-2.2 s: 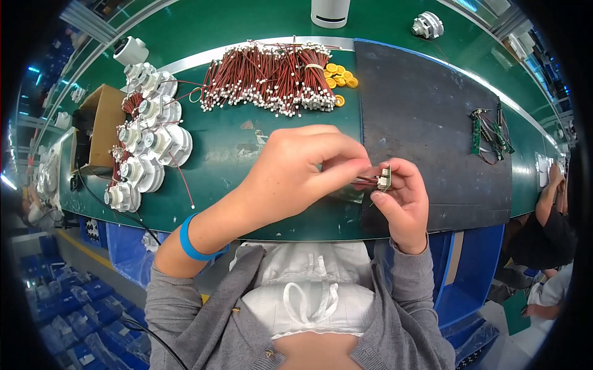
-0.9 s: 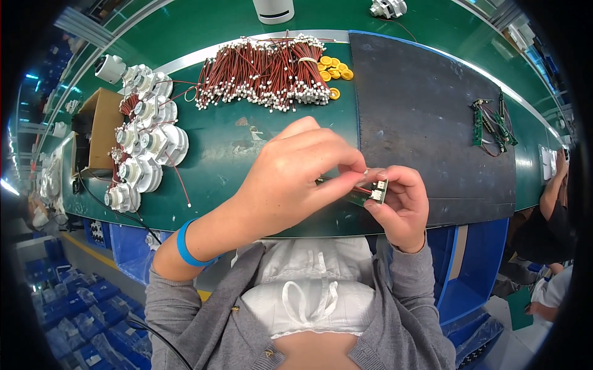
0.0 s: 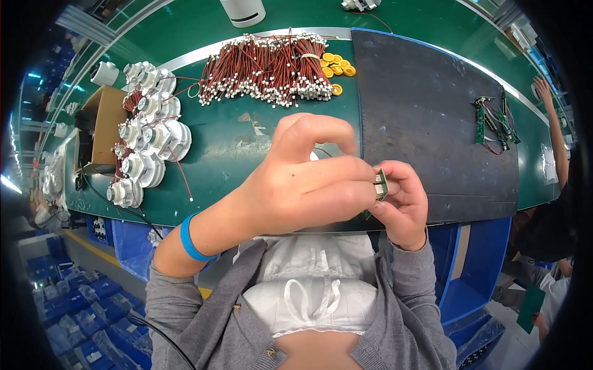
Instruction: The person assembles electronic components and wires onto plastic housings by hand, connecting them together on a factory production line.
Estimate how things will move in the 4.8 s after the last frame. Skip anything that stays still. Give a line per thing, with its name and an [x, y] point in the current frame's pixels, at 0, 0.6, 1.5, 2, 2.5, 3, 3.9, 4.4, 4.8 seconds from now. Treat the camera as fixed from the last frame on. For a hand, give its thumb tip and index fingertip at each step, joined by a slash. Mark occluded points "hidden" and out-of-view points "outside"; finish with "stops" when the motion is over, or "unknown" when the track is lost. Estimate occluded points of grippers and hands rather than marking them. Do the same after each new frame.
white plastic motor housing: [317, 155] [317, 155] [317, 155] [317, 155] [317, 155] outside outside stops
wired pair of green circuit boards: [380, 187] [380, 182] [379, 192] [369, 190] [362, 189] hidden outside stops
white plastic motor housing: [361, 4] [361, 4] [361, 4] [361, 4] [361, 4] [361, 4] outside [392, 161] [358, 196]
wired pair of green circuit boards: [488, 134] [488, 134] [488, 134] [488, 134] [488, 134] [488, 134] [488, 134] [521, 154] [491, 190]
left hand: [356, 186]/[348, 190] [358, 200]/[364, 195] [353, 193]/[368, 175] [341, 187]/[352, 175] [282, 223]/[285, 152] outside outside [411, 185]/[448, 183] [378, 255]/[419, 251]
right hand: [367, 215]/[375, 170] [371, 211]/[374, 175] [376, 208]/[373, 175] [368, 204]/[361, 172] [382, 204]/[378, 167] unknown

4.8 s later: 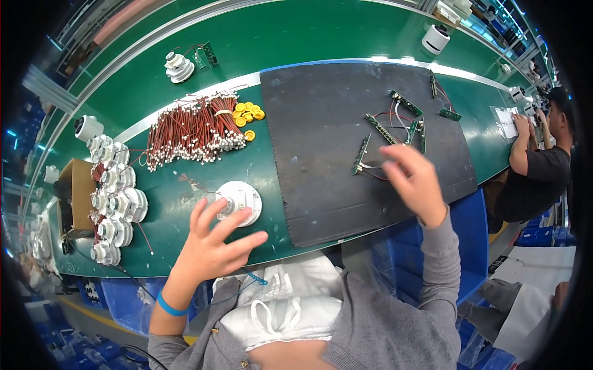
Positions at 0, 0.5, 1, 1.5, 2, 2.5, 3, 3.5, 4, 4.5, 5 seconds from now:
white plastic motor housing: [237, 203] [237, 203] [237, 203] [219, 208] [213, 209] stops
wired pair of green circuit boards: [371, 160] [371, 160] [371, 160] [371, 160] [399, 149] [476, 162] [412, 182] [300, 213] [286, 214] [273, 188] [267, 177]
wired pair of green circuit boards: [405, 108] [405, 110] [411, 85] [269, 141] [291, 134] [288, 134] [348, 122] [326, 109] stops
left hand: [242, 246]/[262, 235] [235, 234]/[213, 210] [233, 227]/[198, 189] [217, 225]/[187, 186] [209, 244]/[163, 198] [317, 166]/[298, 127] [371, 150]/[373, 108] [269, 216]/[274, 196] [173, 238]/[170, 224] [157, 178]/[166, 166] [212, 175]/[217, 169]
right hand: [387, 167]/[385, 154] [402, 124]/[410, 122] [423, 82]/[413, 83] [282, 165]/[281, 153] [410, 166]/[413, 161] [498, 151]/[489, 144] [447, 169]/[427, 165] [318, 199]/[306, 179] [279, 213]/[267, 174] [272, 186]/[262, 156] [259, 184]/[246, 154]

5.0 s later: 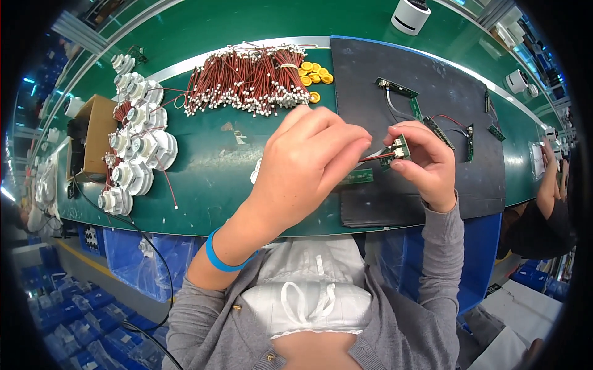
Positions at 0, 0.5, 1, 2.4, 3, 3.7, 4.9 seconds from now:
wired pair of green circuit boards: [380, 159] [380, 161] [377, 163] [372, 183] [371, 184] [356, 186] [344, 152]
left hand: [350, 143]/[359, 136] [344, 151]/[353, 138] [335, 163]/[340, 149] [336, 173]/[341, 164] [333, 172]/[333, 162] [306, 177]/[315, 147] [217, 36]/[217, 34]
right hand: [391, 167]/[388, 130] [376, 178]/[372, 133] [354, 184]/[348, 140] [362, 191]/[353, 151] [358, 187]/[345, 153] [351, 185]/[339, 157] [400, 120]/[387, 86]

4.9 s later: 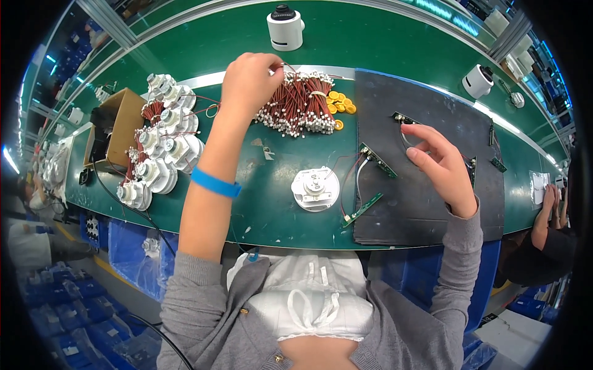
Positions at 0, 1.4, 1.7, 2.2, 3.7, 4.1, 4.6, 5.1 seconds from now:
white plastic motor housing: [315, 189] [308, 201] [308, 200] [309, 197] [313, 192] [304, 185] [301, 182] [273, 157]
red wire with white connectors: [286, 68] [321, 231] [322, 233] [310, 215] [304, 220] [293, 213] [288, 206] [285, 204]
left hand: [280, 68]/[278, 66] [298, 222]/[296, 185] [298, 220]/[295, 185] [298, 220]/[292, 188] [293, 222]/[282, 191] [282, 215]/[267, 185] [278, 209]/[261, 180] [254, 194]/[233, 165]
right hand: [412, 154]/[405, 129] [315, 229]/[316, 226] [312, 223]/[316, 221] [313, 218]/[313, 220] [306, 215]/[307, 220] [294, 207]/[293, 210] [289, 201]/[289, 201] [300, 214]/[297, 198]

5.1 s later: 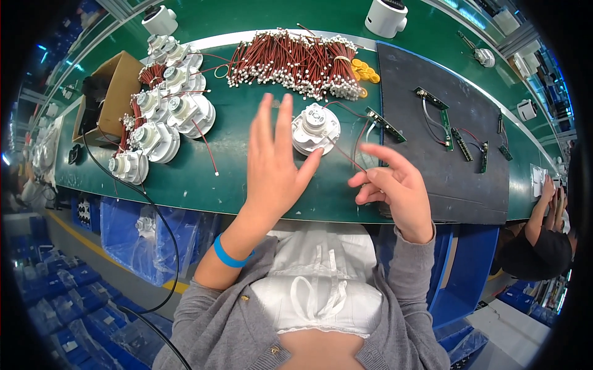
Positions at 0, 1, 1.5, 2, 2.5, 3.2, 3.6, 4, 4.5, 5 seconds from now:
wired pair of green circuit boards: [379, 131] [382, 138] [381, 130] [378, 137] [371, 146] [371, 146] [369, 147] [372, 146] [378, 150] [382, 140]
red wire with white connectors: [349, 158] [374, 148] [364, 127] [341, 126] [334, 126] [329, 125] [327, 124] [333, 125] [343, 128] [347, 116]
left hand: [312, 145]/[294, 106] [370, 149]/[375, 141] [351, 132]/[347, 134] [345, 148]/[342, 145] [343, 151]/[338, 150] [339, 152]/[335, 151] [336, 155]/[332, 152] [342, 156]/[338, 155] [349, 158]/[348, 160] [354, 151]/[353, 146]
right hand: [371, 169]/[361, 153] [393, 108]/[391, 96] [376, 140]/[376, 109] [369, 146]/[381, 119] [355, 161]/[362, 131] [351, 164]/[358, 134] [348, 164]/[354, 137] [351, 166]/[354, 138] [363, 168]/[366, 139] [371, 157]/[374, 128]

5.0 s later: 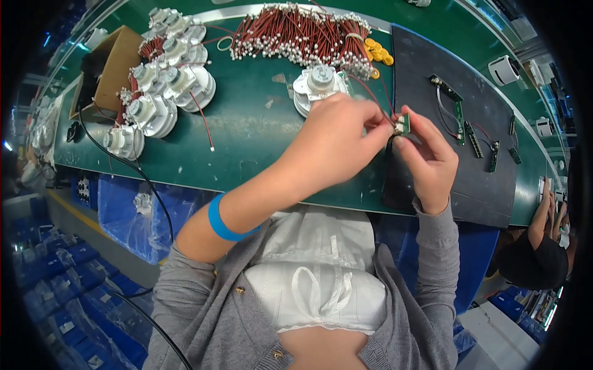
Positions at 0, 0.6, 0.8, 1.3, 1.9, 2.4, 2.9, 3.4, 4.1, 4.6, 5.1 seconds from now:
white plastic motor housing: [320, 89] [338, 10] outside outside outside stops
wired pair of green circuit boards: [400, 127] hidden hidden outside stops
red wire with white connectors: [371, 92] hidden hidden outside outside outside hidden hidden hidden hidden hidden
white plastic motor housing: [399, 22] [399, 22] [399, 22] [399, 22] hidden hidden [489, 75] [422, 168] [445, 150] [408, 151] [338, 140]
wired pair of green circuit boards: [429, 4] [429, 4] [429, 4] [429, 4] [429, 4] outside hidden [531, 162] [507, 185] [475, 157] [475, 157]
left hand: [379, 131]/[376, 126] outside unknown

